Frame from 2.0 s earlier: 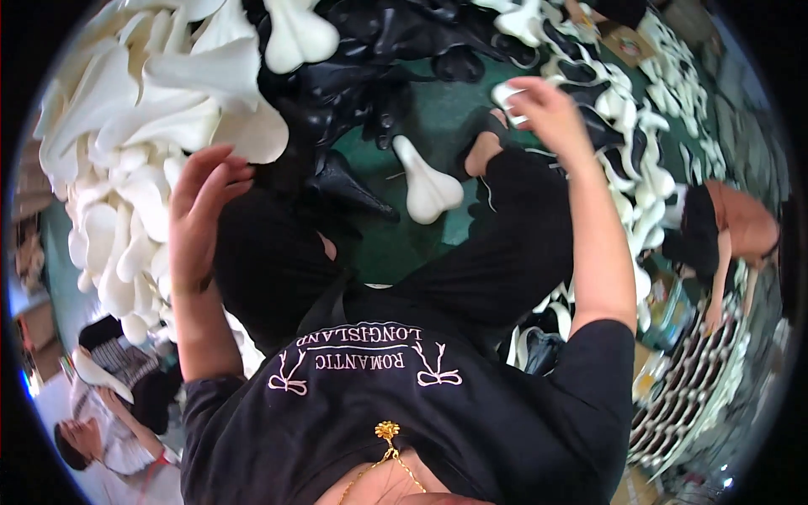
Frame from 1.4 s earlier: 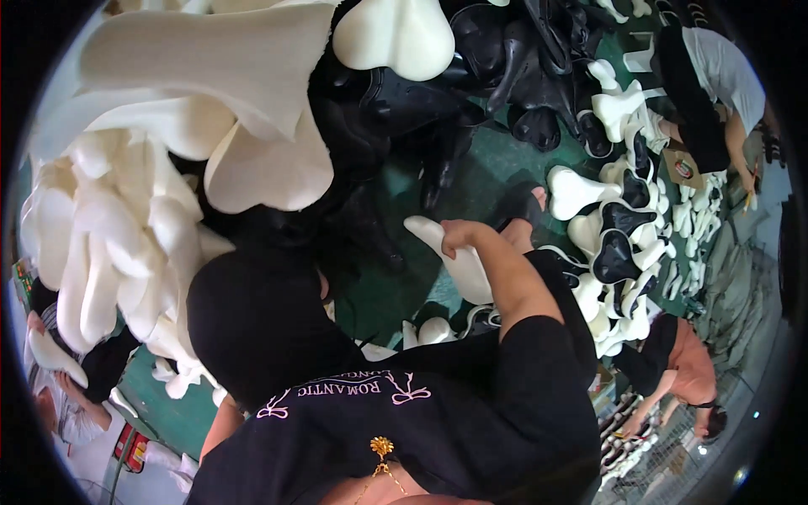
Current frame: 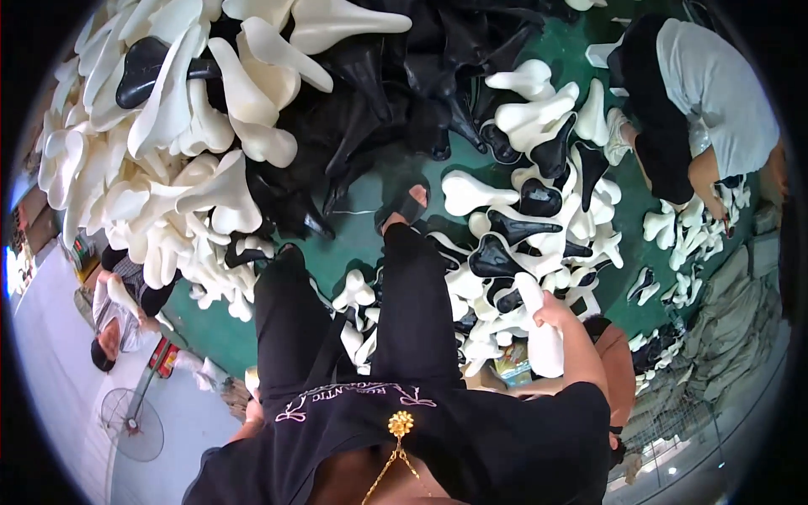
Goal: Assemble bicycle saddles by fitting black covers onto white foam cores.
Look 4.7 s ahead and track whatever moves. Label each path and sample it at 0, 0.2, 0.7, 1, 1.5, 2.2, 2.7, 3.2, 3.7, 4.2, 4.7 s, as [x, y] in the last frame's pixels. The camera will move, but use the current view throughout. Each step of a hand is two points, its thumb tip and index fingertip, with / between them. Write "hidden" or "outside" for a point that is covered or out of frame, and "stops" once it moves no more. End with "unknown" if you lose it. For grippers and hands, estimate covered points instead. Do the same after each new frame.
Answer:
white foam saddle core: [543, 331] [516, 323] [503, 340] [508, 319] [552, 257] [543, 149] [498, 120] [482, 100] [472, 94] [482, 92] [502, 110]
white and blue plastic stool: [252, 379] [261, 365] [266, 336] [272, 327] [317, 308] [381, 276] [377, 278] [398, 229] [401, 235] [403, 241] hidden
left hand: [257, 360]/[261, 373] [261, 368]/[266, 386] [260, 339]/[267, 361] [267, 329]/[275, 351] [303, 314]/[314, 330] [326, 300]/[326, 299] [340, 290]/[354, 299] [371, 237]/[391, 244] [360, 229]/[377, 246] [366, 232]/[366, 240] [362, 232]/[363, 230]
right hand: [536, 321]/[539, 296] [518, 316]/[520, 292] [505, 336]/[508, 304] [509, 316]/[516, 278] [551, 258]/[540, 218] [575, 161]/[551, 134] [556, 122]/[533, 105] [542, 93]/[523, 83] [528, 89]/[512, 77] [533, 92]/[511, 79] [514, 115]/[507, 81]

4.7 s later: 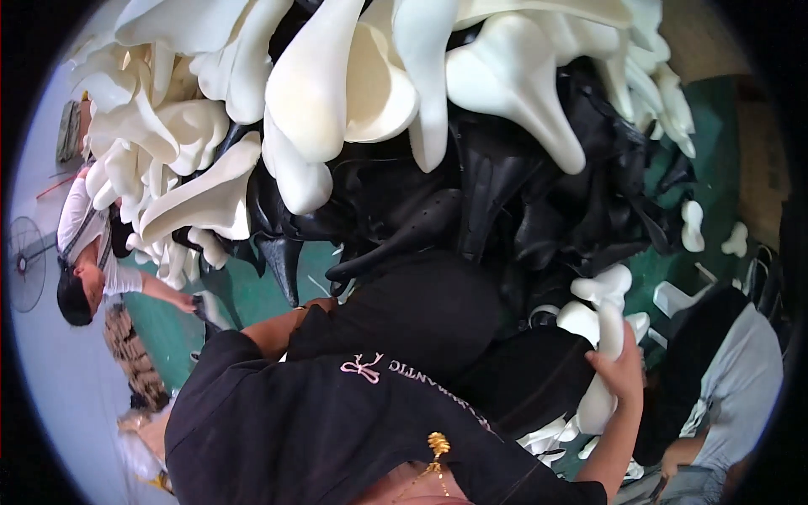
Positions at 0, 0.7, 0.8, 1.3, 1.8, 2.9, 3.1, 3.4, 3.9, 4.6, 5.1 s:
white foam saddle core: [602, 372] [366, 201] [294, 153] [340, 148] [426, 168] [470, 390] [464, 388] [455, 391] [438, 386] [445, 360] [537, 409]
black saddle shell: hidden hidden hidden [511, 152] [577, 215] [528, 425] [525, 418] [512, 418] [506, 405] [518, 369] [586, 414]
left hand: [335, 317]/[338, 312] [334, 222]/[357, 124] [239, 161]/[274, 108] [244, 93]/[316, 68] [323, 83]/[414, 62] [547, 337]/[586, 354] [541, 335]/[581, 352] [533, 351]/[574, 359] [521, 382]/[557, 344] [494, 357]/[547, 308] [559, 390]/[582, 357]
right hand: [591, 359]/[612, 314] [459, 181]/[505, 17] [490, 154]/[515, 101] [547, 174]/[537, 163] [609, 230]/[603, 239] [571, 459]/[580, 463] [569, 453]/[577, 458] [565, 444]/[573, 452] [566, 424]/[572, 431] [556, 415]/[577, 377] [595, 476]/[600, 442]

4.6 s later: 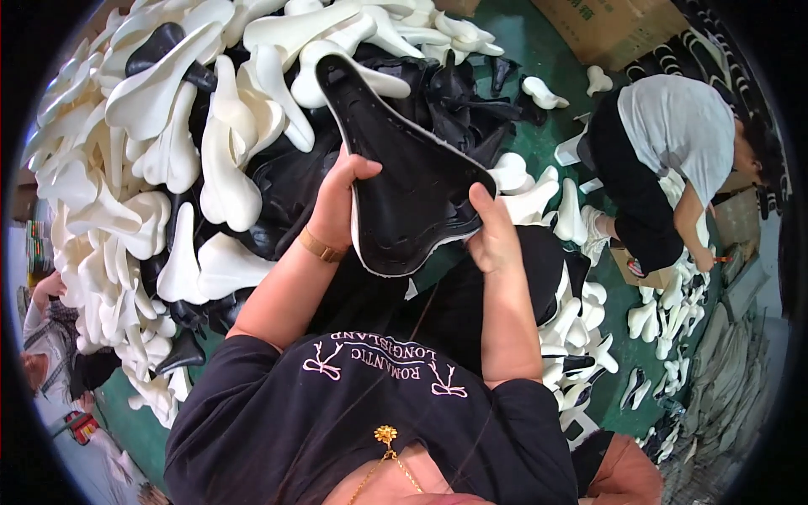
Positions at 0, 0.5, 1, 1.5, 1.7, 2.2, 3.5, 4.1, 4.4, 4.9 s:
white foam saddle core: [357, 215] [502, 258] hidden hidden hidden hidden hidden hidden hidden hidden
black saddle shell: [404, 177] [531, 212] hidden hidden hidden hidden hidden hidden hidden hidden
white foam saddle core: [225, 177] [225, 177] [232, 184] [215, 223] [222, 211] [197, 200] [293, 201] [288, 204] [288, 214] [323, 167]
black saddle shell: hidden hidden [286, 181] [286, 181] [263, 179] [252, 67] [96, 247] [168, 187] [234, 174] [282, 174]
left hand: [373, 170]/[389, 136] [411, 134]/[416, 122] [236, 154]/[204, 138] [215, 170]/[201, 136] [220, 156]/[220, 137] [218, 165]/[227, 148] [243, 135]/[288, 118] [250, 134]/[306, 118] [273, 140]/[310, 128] [276, 147]/[307, 136]
right hand: [468, 186]/[462, 165] [604, 246]/[580, 232] [601, 260]/[593, 246] [351, 165]/[334, 150] [346, 173]/[342, 163] [398, 66]/[371, 63] [342, 242]/[330, 191] [313, 244]/[296, 197] [307, 248]/[291, 201] [396, 189]/[405, 155]

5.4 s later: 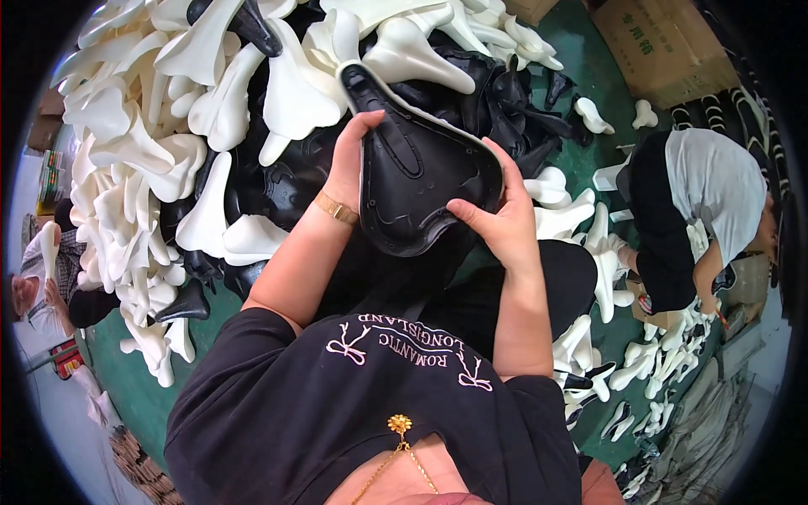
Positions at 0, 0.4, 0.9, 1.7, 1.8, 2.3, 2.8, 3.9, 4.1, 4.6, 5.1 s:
white foam saddle core: [423, 164] [446, 158] [457, 154] [451, 159] [452, 158] [450, 159] [452, 158] [609, 327] [594, 357] hidden hidden
black saddle shell: [423, 167] [446, 160] [457, 154] [452, 159] [453, 158] [451, 159] [453, 158] [626, 332] [605, 361] hidden hidden
white foam saddle core: [298, 88] [298, 88] [298, 88] [298, 88] [298, 88] [298, 88] [298, 88] [299, 97] [316, 93] [279, 215] [284, 240]
black saddle shell: [242, 20] [242, 20] [242, 20] [242, 20] [242, 20] [242, 20] [242, 20] [242, 20] [242, 20] [298, 65] [297, 115]
left hand: [376, 111]/[409, 114] [419, 131]/[424, 122] [440, 209]/[424, 121] [436, 200]/[416, 128] [437, 199]/[416, 128] [427, 213]/[415, 144] [433, 201]/[425, 158] [303, 54]/[262, 52] [315, 46]/[269, 57] [282, 172]/[290, 134] [284, 193]/[312, 168]
right hand: [451, 201]/[490, 141] [462, 199]/[502, 168] [467, 194]/[505, 163] [465, 207]/[479, 183] [469, 205]/[482, 182] [459, 201]/[477, 183] [466, 200]/[480, 176] [627, 353]/[616, 347] [603, 365]/[593, 357] [468, 103]/[472, 61] [359, 161]/[326, 118]

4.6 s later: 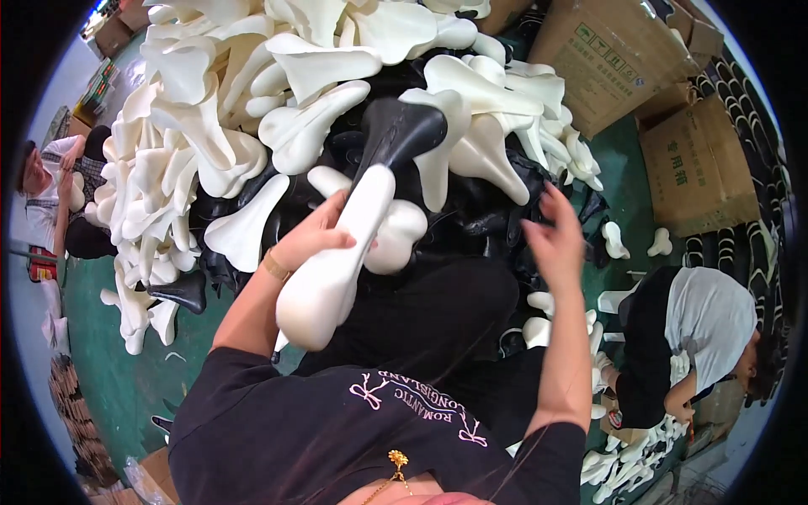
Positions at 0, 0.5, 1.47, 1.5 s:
white foam saddle core: [332, 268] [325, 288] [435, 291] [433, 291]
black saddle shell: [401, 131] [371, 169] [552, 308] [549, 308]
left hand: [359, 237]/[370, 195] [353, 256]/[377, 235] [452, 237]/[467, 226] [455, 239]/[471, 224]
right hand: [532, 229]/[551, 194] [412, 237]/[397, 184] [579, 313]/[600, 309] [577, 319]/[599, 316]

